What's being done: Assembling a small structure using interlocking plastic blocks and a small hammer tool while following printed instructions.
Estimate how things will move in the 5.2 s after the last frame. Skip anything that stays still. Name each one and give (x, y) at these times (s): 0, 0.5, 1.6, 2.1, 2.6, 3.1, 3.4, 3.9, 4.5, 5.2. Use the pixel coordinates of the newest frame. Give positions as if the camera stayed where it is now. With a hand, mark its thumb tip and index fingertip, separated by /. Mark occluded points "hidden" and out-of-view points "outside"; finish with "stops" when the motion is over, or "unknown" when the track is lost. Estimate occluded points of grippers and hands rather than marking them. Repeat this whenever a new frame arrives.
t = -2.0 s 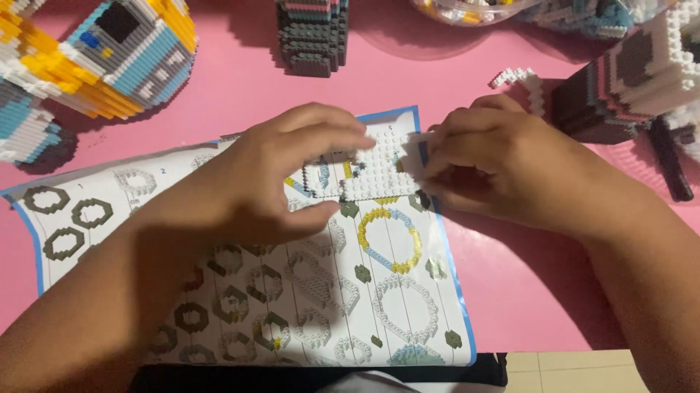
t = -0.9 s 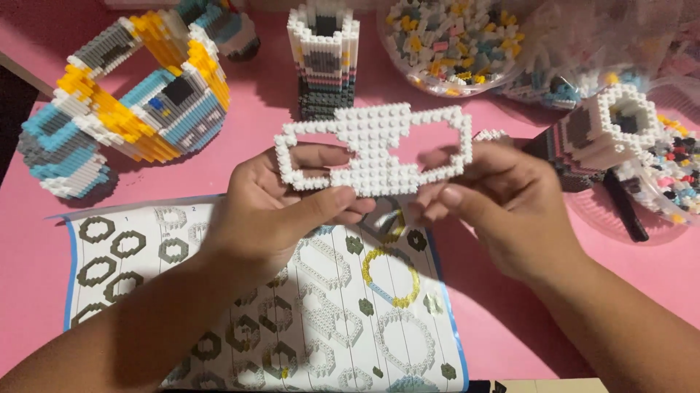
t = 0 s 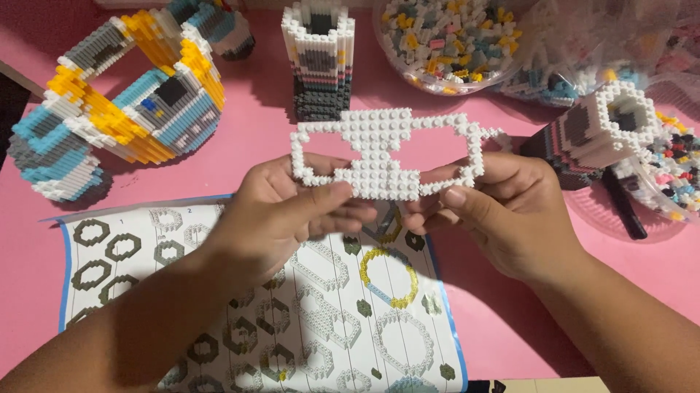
white block plate assembly: (381, 155) (379, 160) (387, 168) (364, 209) (360, 221) (358, 218) (354, 223) (359, 225) (354, 204) (351, 182)
left hand: (350, 194)/(345, 222) (339, 176)/(350, 190) (344, 202)/(371, 224) (373, 218)/(378, 214) (375, 217)/(369, 213) (372, 203)/(365, 213) (364, 210)/(359, 219) (377, 219)/(366, 227) (343, 182)/(370, 187) (324, 169)/(350, 177)
right hand: (448, 200)/(430, 187) (437, 202)/(438, 219) (442, 197)/(440, 190) (407, 209)/(384, 163) (384, 212)/(392, 216) (385, 221)/(387, 219) (374, 222)/(390, 240) (381, 233)/(399, 250) (408, 203)/(386, 226) (397, 204)/(388, 210)

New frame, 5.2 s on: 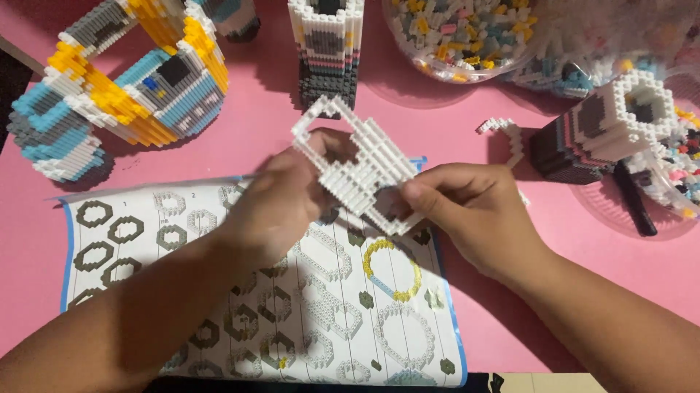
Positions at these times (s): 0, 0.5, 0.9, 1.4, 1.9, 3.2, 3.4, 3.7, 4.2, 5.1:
white block plate assembly: (359, 169) (363, 189) (362, 183) (365, 181) (367, 181) (369, 163) (337, 132) (343, 144) (360, 182) (359, 187)
white U-shaped block segment: hidden hidden hidden hidden hidden (430, 187) (423, 197) (430, 193) (408, 235) (408, 235)
left hand: (331, 155)/(357, 165) (369, 180)/(369, 182) (368, 175)/(371, 174) (369, 167)/(375, 166) (369, 167)/(379, 174) (380, 198)/(354, 165) (361, 171)/(339, 137) (355, 169)/(339, 139) (377, 200)/(377, 204) (375, 199)/(363, 193)
right hand: (406, 193)/(396, 199) (396, 206)/(399, 212) (393, 198)/(397, 206) (400, 201)/(393, 215) (397, 200)/(396, 215) (390, 207)/(387, 216) (392, 227)/(386, 225) (407, 214)/(416, 181) (411, 187)/(405, 211) (385, 216)/(388, 210)

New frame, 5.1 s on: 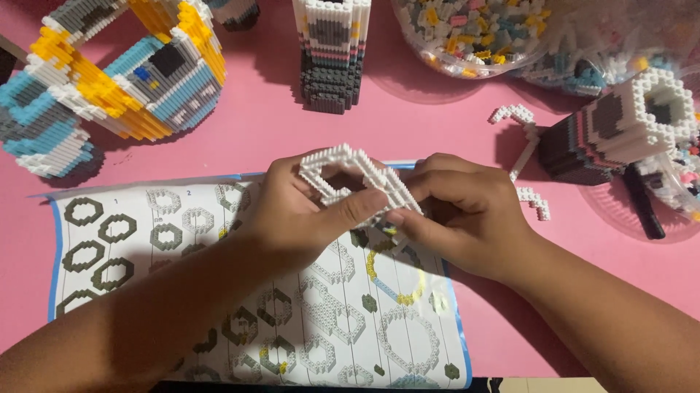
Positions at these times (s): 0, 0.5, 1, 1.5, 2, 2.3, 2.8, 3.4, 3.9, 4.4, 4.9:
white block plate assembly: (363, 186) (368, 207) (375, 218) (379, 201) (380, 234) (378, 238) (368, 236) (364, 207) (362, 191) (380, 189) (381, 224)
white U-shaped block segment: (415, 238) (415, 238) (415, 238) (415, 238) (415, 238) (415, 238) (415, 238) (415, 238) (415, 238) (405, 232) (430, 209)
small white hook-shaped block segment: hidden hidden hidden hidden (396, 187) (399, 185) (443, 142) (445, 132) stops
left hand: (380, 199)/(367, 192) (391, 213)/(376, 213) (387, 233)/(352, 223) (383, 199)/(396, 201) (383, 191)/(392, 226) (386, 190)/(384, 235) (374, 178)/(388, 214) (385, 214)/(397, 165) (376, 193)/(377, 158) (356, 188)/(370, 152) (359, 233)/(363, 212)
right hand: (389, 217)/(393, 210) (401, 183)/(397, 183) (397, 187)/(393, 200) (418, 164)/(417, 180) (414, 177)/(427, 208) (414, 187)/(416, 209) (449, 143)/(448, 124) (398, 209)/(402, 206) (434, 151)/(443, 148) (416, 235)/(404, 213) (446, 212)/(432, 211)

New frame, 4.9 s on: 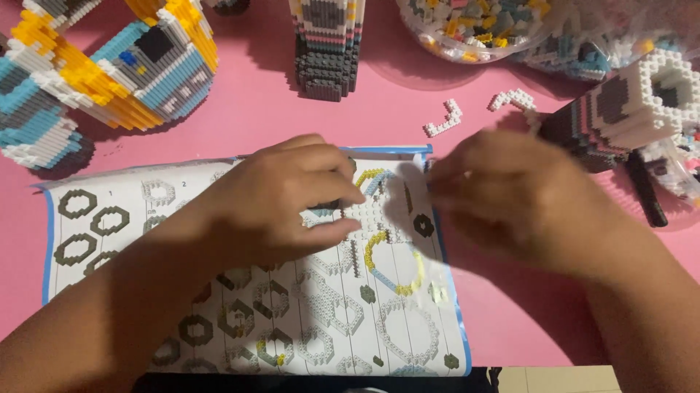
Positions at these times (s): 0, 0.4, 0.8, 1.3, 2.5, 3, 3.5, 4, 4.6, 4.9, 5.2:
white block plate assembly: (378, 216) (378, 215) (378, 212) (374, 217) (359, 231) (361, 231) (364, 234) (360, 235) (359, 231) (363, 230) (357, 232)
white U-shaped block segment: (428, 200) (450, 180) (467, 164) (473, 172) stops
small black hammer: (646, 190) (646, 190) (646, 190) (646, 190) (691, 191) (555, 221) (461, 243) (458, 229) outside (659, 354) (532, 279)
left hand: (356, 225)/(360, 204) (357, 230)/(344, 221) (355, 233)/(343, 222) (349, 237)/(357, 204) (339, 255)/(348, 216) (342, 257)/(344, 217) (346, 263)/(347, 220) (340, 265)/(342, 221) (344, 260)/(346, 218) (343, 258)/(344, 217) (343, 264)/(345, 216)
right hand: (446, 203)/(430, 202) (429, 228)/(446, 236) (498, 173)/(478, 168) (585, 243)/(620, 240) (690, 248)/(689, 282) outside (549, 323)/(549, 328) (520, 310)/(527, 326) (575, 376)/(560, 392) (551, 375)/(541, 356) (583, 373)/(549, 370)

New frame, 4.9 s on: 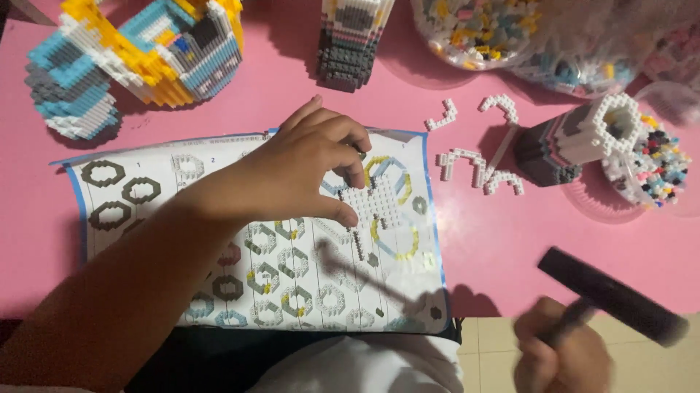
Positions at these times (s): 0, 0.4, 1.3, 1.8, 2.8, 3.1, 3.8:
white block plate assembly: (371, 206) (366, 208) (375, 211) (395, 209) (385, 216) stops
small black hammer: (585, 306) (507, 243) (595, 185) (594, 188) (543, 268) (421, 254) (474, 275)
left hand: (353, 229)/(355, 195) (354, 234)/(355, 194) (350, 249)/(373, 168) (368, 240)/(377, 173) (370, 261)/(361, 194) stops
right hand: (507, 328)/(500, 314) (534, 312)/(509, 315) (578, 258)/(548, 281) (574, 261)/(547, 284) (530, 360)/(524, 326) (461, 313)/(457, 293) (486, 325)/(482, 329)

